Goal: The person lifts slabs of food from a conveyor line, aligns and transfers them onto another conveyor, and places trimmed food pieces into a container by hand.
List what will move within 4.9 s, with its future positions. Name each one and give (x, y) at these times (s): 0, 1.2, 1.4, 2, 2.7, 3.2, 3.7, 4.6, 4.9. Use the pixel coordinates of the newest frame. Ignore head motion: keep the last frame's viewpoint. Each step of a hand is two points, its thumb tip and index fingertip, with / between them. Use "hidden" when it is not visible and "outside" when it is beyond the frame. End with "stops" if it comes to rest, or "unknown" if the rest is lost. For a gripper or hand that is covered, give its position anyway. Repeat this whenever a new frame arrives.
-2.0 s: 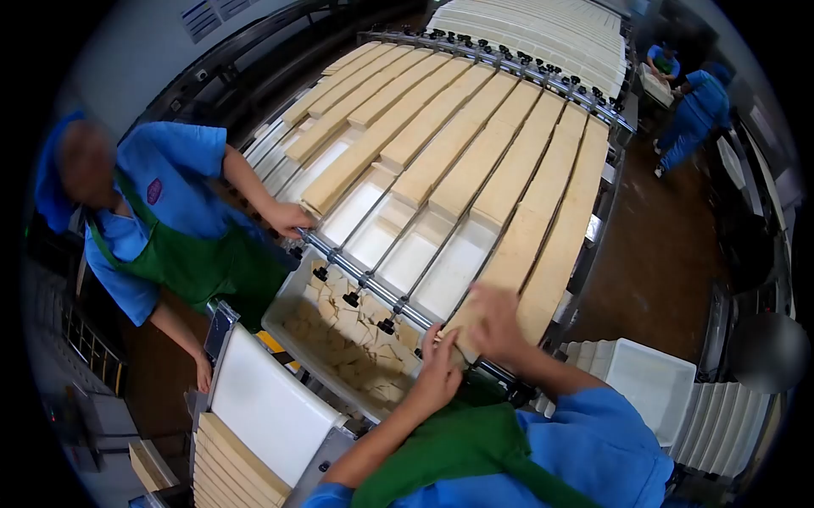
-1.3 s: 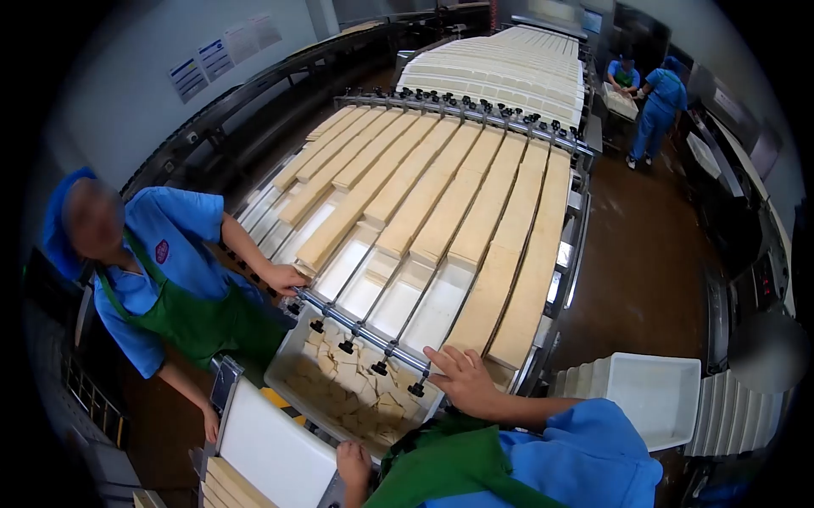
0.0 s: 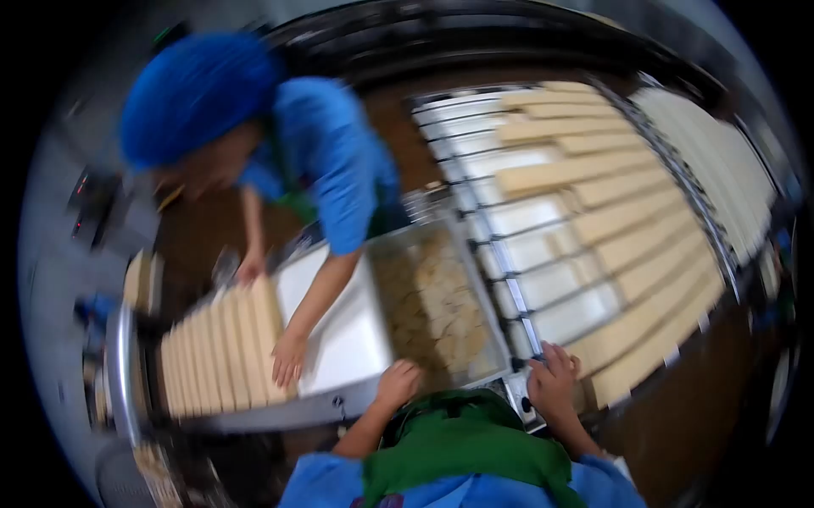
long beige wafer slab: (247, 345) (236, 340) (240, 341) (275, 318) (465, 233) (508, 205) (559, 198) (564, 206) (555, 205)
left hand: (416, 378)/(420, 373) (282, 386)/(256, 384) (285, 386)/(259, 383) (297, 384)/(276, 363) (413, 280)/(392, 244) (452, 234)/(451, 208) (478, 232)/(481, 209) (415, 376)/(418, 365) (410, 380)/(414, 373)
right hand: (532, 375)/(529, 367) (286, 335)/(283, 311) (248, 311)/(251, 290) (289, 282)/(310, 256) (517, 204)/(548, 209) (553, 195)/(563, 204) (504, 204)/(518, 186) (478, 227)/(480, 218) (480, 226)/(480, 217)

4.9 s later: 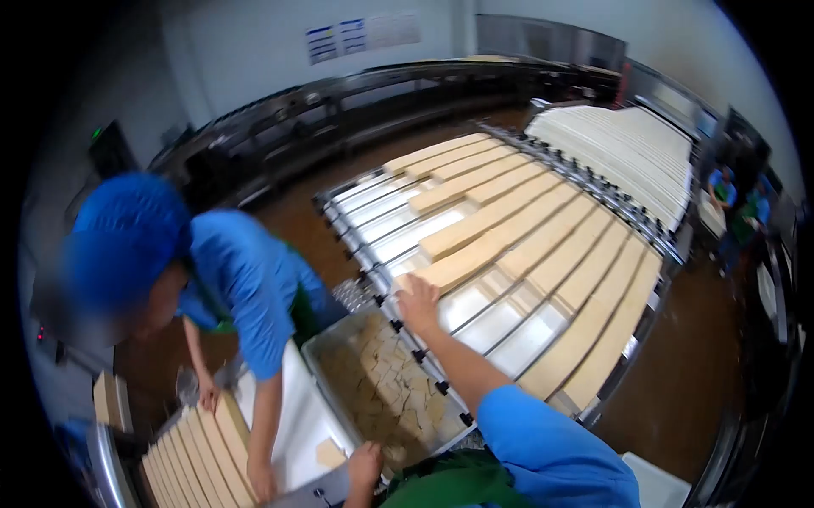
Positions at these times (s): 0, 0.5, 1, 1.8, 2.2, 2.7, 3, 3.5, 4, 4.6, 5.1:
long beige wafer slab: (214, 457) (214, 457) (214, 457) (212, 453) (206, 450) (230, 432) (284, 418) (469, 384) (513, 352) (518, 351) (530, 333)
left hand: (379, 455)/(381, 448) (384, 448)/(383, 446) (389, 451)/(389, 447) (271, 491)/(245, 493) (268, 486)/(242, 486) (279, 486)/(253, 472) (305, 466)/(276, 449) (428, 435)/(414, 397) (473, 406)/(468, 376) (412, 407)/(405, 386) (273, 479)/(250, 485)
right hand: (399, 303)/(396, 295) (406, 296)/(403, 287) (417, 293)/(416, 288) (289, 402)/(278, 390) (212, 418)/(209, 397) (248, 398)/(256, 369) (310, 380)/(337, 356) (525, 332)/(539, 338) (549, 309)/(561, 306) (529, 312)/(554, 299) (367, 380)/(362, 357)

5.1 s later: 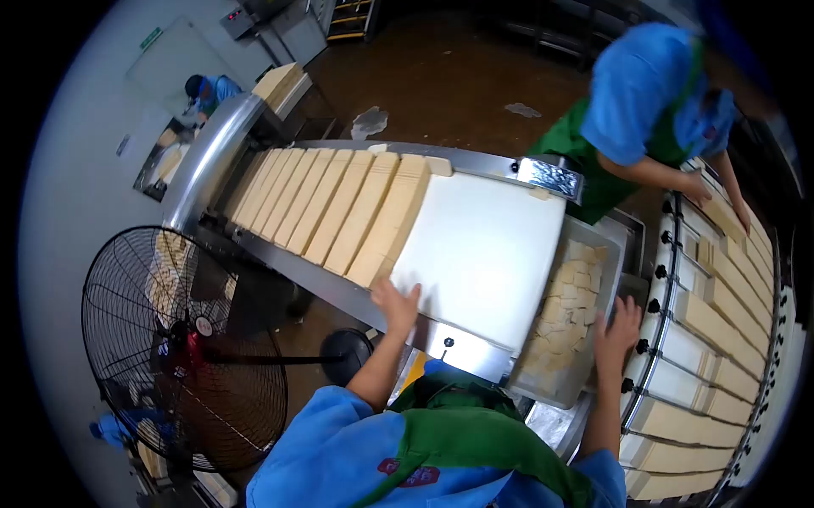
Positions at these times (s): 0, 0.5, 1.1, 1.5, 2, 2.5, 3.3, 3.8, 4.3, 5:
long beige wafer slab: (392, 222) (392, 218) (401, 226) (497, 265) (650, 359) (677, 382) (683, 389) hidden hidden (692, 398)
left hand: (415, 288)/(386, 272) (387, 289)/(359, 266) (393, 293)/(367, 266) (450, 314)/(439, 277) (601, 357)/(625, 318) (643, 390)/(667, 354) (646, 365)/(669, 350) unknown
right hand: (601, 317)/(620, 299) (449, 232)/(463, 210) (406, 178)/(426, 167) (524, 223)/(561, 224) (691, 374)/(690, 391) (708, 387)/(702, 395) (697, 377)/(710, 383) unknown

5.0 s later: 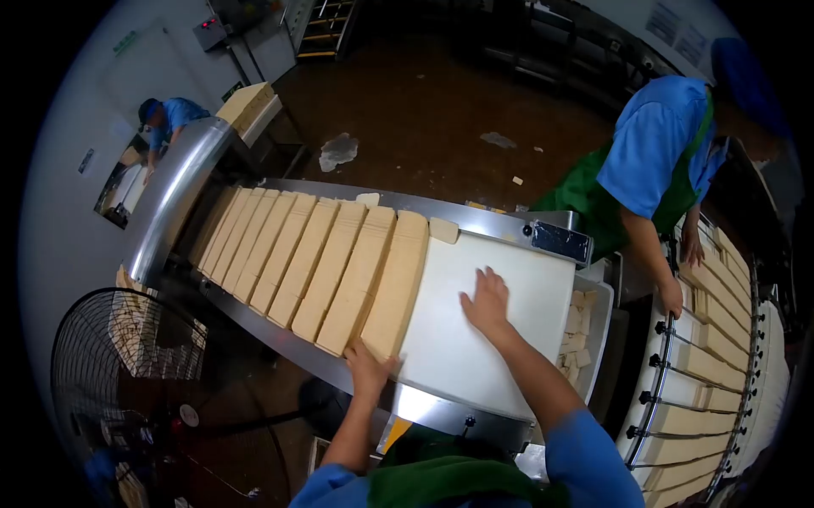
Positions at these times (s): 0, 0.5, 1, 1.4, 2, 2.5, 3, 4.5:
long beige wafer slab: (397, 286) (399, 291) (541, 335) (658, 380) (685, 390) (691, 391) (711, 406) (710, 407)
left hand: (394, 360)/(356, 337) (401, 361)/(363, 337) (477, 375)/(469, 339) (616, 388)/(636, 356) (664, 391)/(680, 375) (668, 394)/(680, 379) (648, 391)/(658, 375) (550, 429)/(562, 422)
right hand: (464, 294)/(481, 271) (398, 240)/(418, 221) (560, 305)/(594, 304) (686, 377)/(692, 390) (708, 387)/(701, 395) (708, 394)/(707, 396) (658, 411)/(671, 396) (632, 415)/(645, 400)

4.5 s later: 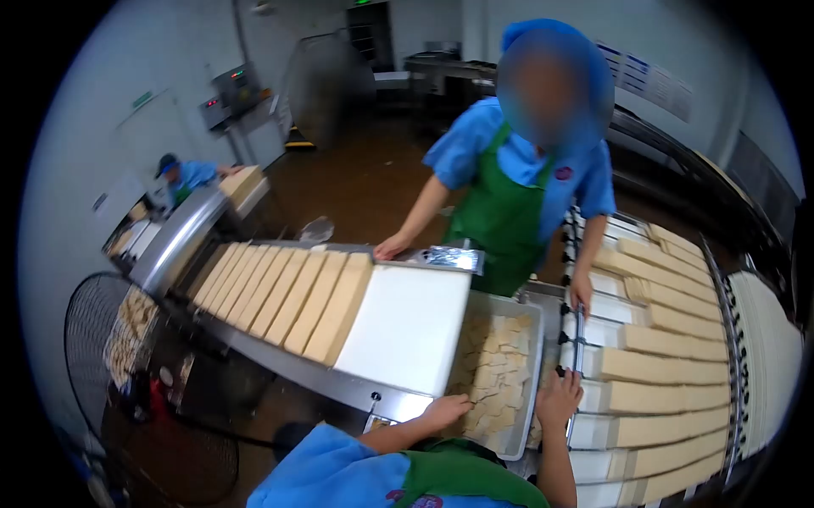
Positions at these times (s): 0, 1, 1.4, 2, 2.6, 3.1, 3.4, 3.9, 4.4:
left hand: (457, 411)/(469, 405) (465, 413)/(466, 409) (465, 415)/(466, 410) (463, 417)/(464, 411) (465, 415)/(465, 411) (164, 298)/(165, 300) unknown

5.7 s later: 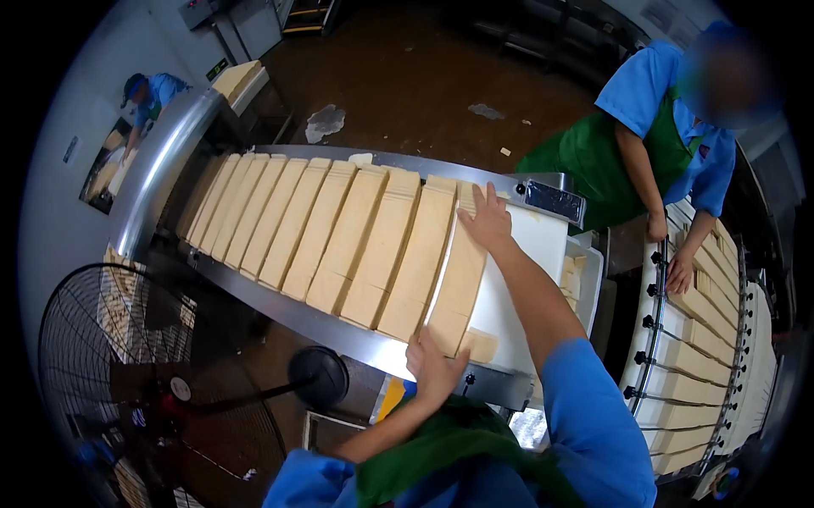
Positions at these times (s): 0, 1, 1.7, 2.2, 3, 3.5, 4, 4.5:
long beige wafer slab: (458, 273) (641, 390) (648, 474) (662, 471) (684, 456) stops
long beige wafer slab: (380, 251) (380, 251) (380, 251) (380, 251) (380, 251) (435, 257) (440, 262) (540, 306)
left hand: (466, 351)/(423, 326) (578, 397)/(602, 373) (590, 487)/(600, 493) (608, 479)/(613, 478) (512, 348)/(493, 330) (437, 338)/(403, 319) (444, 336)/(405, 310) (500, 343)/(494, 308)
right hand: (462, 213)/(480, 187) (663, 388)/(673, 399) (663, 463)/(656, 467) (663, 459)/(668, 466) (637, 367)/(637, 367) (505, 274)/(522, 250) (438, 205)/(457, 188) (586, 284)/(612, 289)

